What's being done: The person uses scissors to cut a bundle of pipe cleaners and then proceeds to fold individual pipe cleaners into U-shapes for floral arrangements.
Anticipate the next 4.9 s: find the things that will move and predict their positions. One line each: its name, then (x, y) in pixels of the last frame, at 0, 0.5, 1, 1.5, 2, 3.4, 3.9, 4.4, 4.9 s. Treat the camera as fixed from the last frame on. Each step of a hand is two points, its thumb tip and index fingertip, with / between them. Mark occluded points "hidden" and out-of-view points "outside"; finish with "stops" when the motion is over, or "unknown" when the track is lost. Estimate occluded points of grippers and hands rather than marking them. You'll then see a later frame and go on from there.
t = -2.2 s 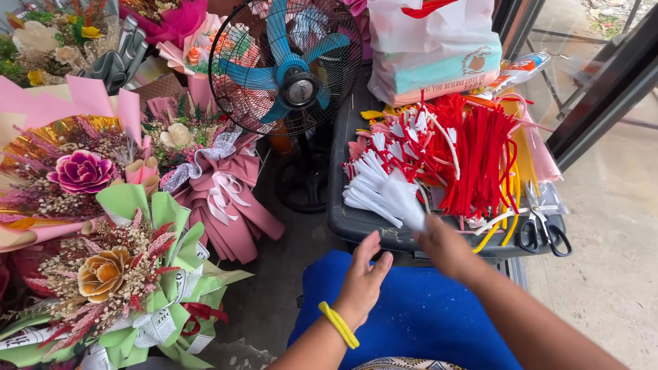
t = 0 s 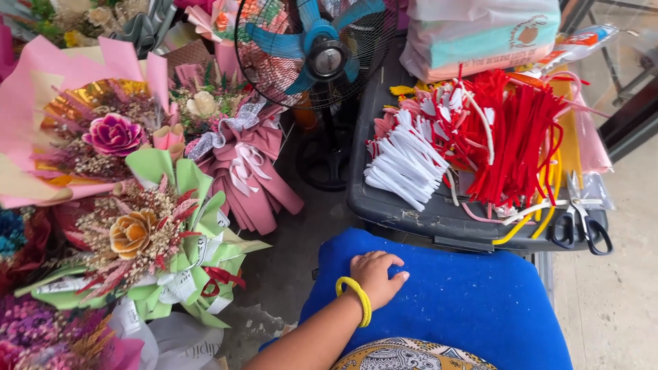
white pipe cleaner: hidden hidden hidden (412, 159) (439, 280) (462, 253) (465, 259) (450, 280) (444, 285)
left hand: (405, 273)/(402, 264) (395, 204)/(410, 201) (397, 198)/(403, 194) (410, 160)/(422, 162) (424, 278)/(422, 285) (458, 270)/(454, 270) (469, 298)/(469, 264) (463, 290)/(467, 292) (439, 270)/(449, 273)
right hand: (534, 364)/(535, 343) (481, 282)/(479, 266) (467, 284)/(466, 276) (463, 283)/(465, 276) (460, 287)/(451, 271) (471, 286)/(455, 284) (477, 294)/(469, 309) (465, 304)/(458, 321) (459, 305)/(454, 324)

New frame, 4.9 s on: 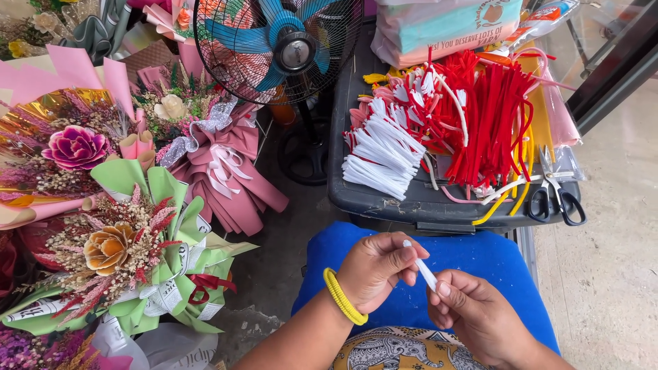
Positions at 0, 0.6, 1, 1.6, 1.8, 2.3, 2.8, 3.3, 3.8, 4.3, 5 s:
white pipe cleaner: (422, 266) (436, 194) stops
white pipe cleaner: hidden hidden hidden hidden hidden hidden (362, 159) (425, 227) (422, 248) (434, 220) (422, 217)
left hand: (416, 252)/(426, 254) (377, 198)/(381, 195) (366, 189)/(370, 187) (362, 193)/(367, 187) (363, 191)/(367, 192) (371, 168)/(374, 174) (374, 176)/(377, 184) (413, 233)/(416, 233) (417, 252)/(420, 251) (424, 241)/(427, 239) (421, 232)/(420, 230)
right hand: (439, 284)/(436, 303) (448, 202)/(444, 226) (438, 215)/(440, 222) (434, 229)/(448, 200) (434, 228)/(444, 200) (436, 229)/(446, 201) (440, 225)/(450, 198) (464, 214)/(461, 192) (463, 233)/(458, 226) (457, 236)/(455, 236) (434, 252)/(424, 253)

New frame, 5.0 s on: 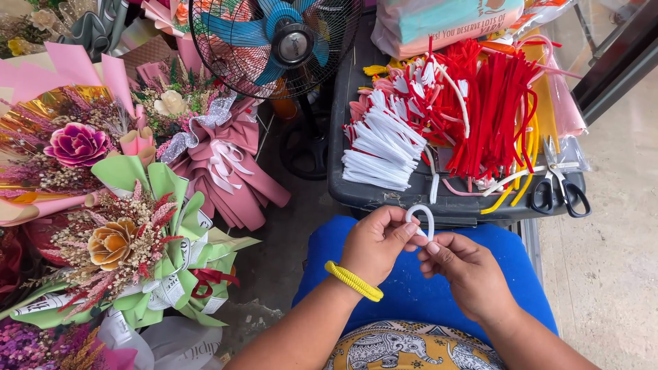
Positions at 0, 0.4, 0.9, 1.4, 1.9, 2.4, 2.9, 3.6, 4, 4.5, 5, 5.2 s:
white pipe cleaner: (419, 211) (418, 228) (418, 237) (422, 220) (442, 188) stops
white pipe cleaner: hidden hidden hidden hidden hidden hidden hidden (414, 226) (440, 213) (447, 223) (413, 234) (411, 232)
left hand: (418, 227)/(418, 224) (433, 253)/(441, 249) (414, 233)/(427, 238) (356, 184)/(365, 183) (372, 190)/(376, 181) (371, 189)/(378, 180) (360, 180)/(364, 184) (386, 227)/(392, 227) (418, 228)/(423, 230) (436, 236)/(437, 236) (445, 249)/(443, 247) (442, 245)/(442, 245)
right hand: (432, 246)/(422, 247) (436, 259)/(430, 271) (436, 268)/(433, 280) (443, 245)/(433, 255) (447, 197)/(445, 217) (437, 206)/(440, 218) (436, 207)/(439, 218) (438, 229)/(433, 213) (481, 230)/(459, 227) (440, 261)/(427, 274) (446, 261)/(439, 274) (463, 254)/(443, 255)

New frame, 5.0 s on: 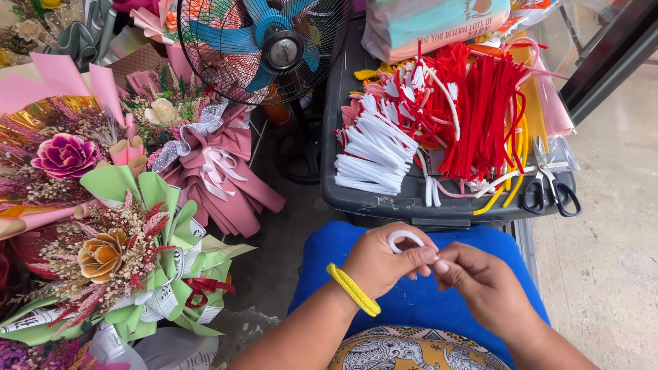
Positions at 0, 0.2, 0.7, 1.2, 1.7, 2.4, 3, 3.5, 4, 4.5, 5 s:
white pipe cleaner: (404, 237) (403, 236) (407, 245) (426, 243) (421, 247) (422, 229) (413, 187) stops
white pipe cleaner: hidden hidden hidden hidden hidden hidden hidden hidden hidden (356, 132) (410, 232)
left hand: (436, 252)/(434, 251) (433, 248)/(433, 248) (437, 254)/(434, 254) (442, 279)/(452, 258) (427, 254)/(434, 254) (328, 179)/(331, 180) (376, 191)/(381, 176) (366, 185)/(371, 183) (368, 170)/(371, 167) (362, 132)/(358, 132) (394, 234)/(399, 232)
right hand: (438, 264)/(432, 277) (454, 257)/(435, 258) (440, 265)/(434, 269) (448, 268)/(444, 285) (443, 275)/(440, 294) (448, 256)/(436, 264) (417, 223)/(425, 241) (416, 231)/(424, 247) (418, 231)/(424, 245) (420, 234)/(423, 235) (432, 233)/(432, 228)

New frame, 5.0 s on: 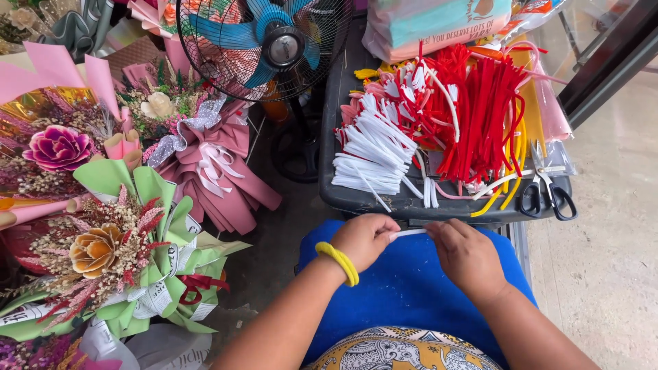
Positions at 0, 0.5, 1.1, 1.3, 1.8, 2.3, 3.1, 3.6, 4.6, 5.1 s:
white pipe cleaner: (408, 232) (413, 209) (417, 216) (418, 219) (409, 236) (408, 245) (437, 192) stops
bundle of long red pipe cleaners: (482, 120) (482, 120) (482, 120) (482, 120) (482, 120) (482, 120) (482, 120) (482, 120) (483, 112) (490, 106)
left hand: (393, 234)/(398, 232) (405, 219)/(405, 218) (416, 229)/(415, 234) (417, 232)/(415, 237) (426, 255)/(431, 254) (403, 231)/(413, 237) (364, 212)/(370, 211) (356, 215)/(363, 215) stops
right hand: (430, 233)/(431, 229) (439, 240)/(430, 235) (429, 249)/(417, 252) (430, 253)/(425, 267) (430, 259)/(426, 278) (424, 263)/(421, 281) (442, 193)/(451, 203) (440, 170)/(441, 162) (442, 176)/(444, 168) (461, 170)/(462, 162)

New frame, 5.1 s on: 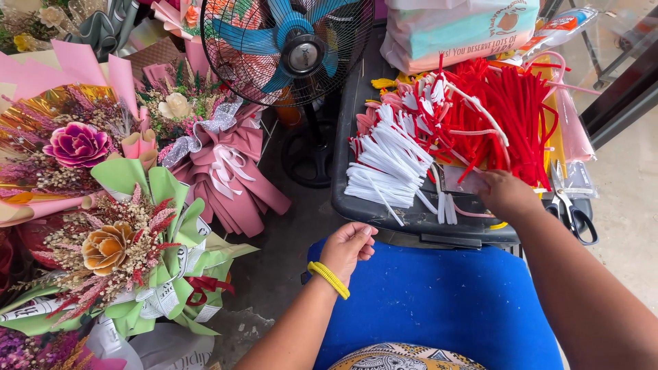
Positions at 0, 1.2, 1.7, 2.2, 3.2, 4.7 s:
white pipe cleaner: (386, 202) (386, 202) (385, 184) (451, 240) (450, 237) (438, 278)
bundle of long red pipe cleaners: (517, 127) (524, 126) (542, 137) stops
left hand: (368, 230)/(376, 230) (375, 218)/(387, 214) (386, 205)/(388, 201) (421, 262)/(426, 249) (449, 259)/(446, 259) (435, 270)/(445, 272)
right hand: (480, 188)/(482, 181) (470, 186)/(481, 181) (439, 282)/(437, 268) (488, 235)/(487, 207) (457, 278)/(457, 282) (459, 310)/(457, 327)

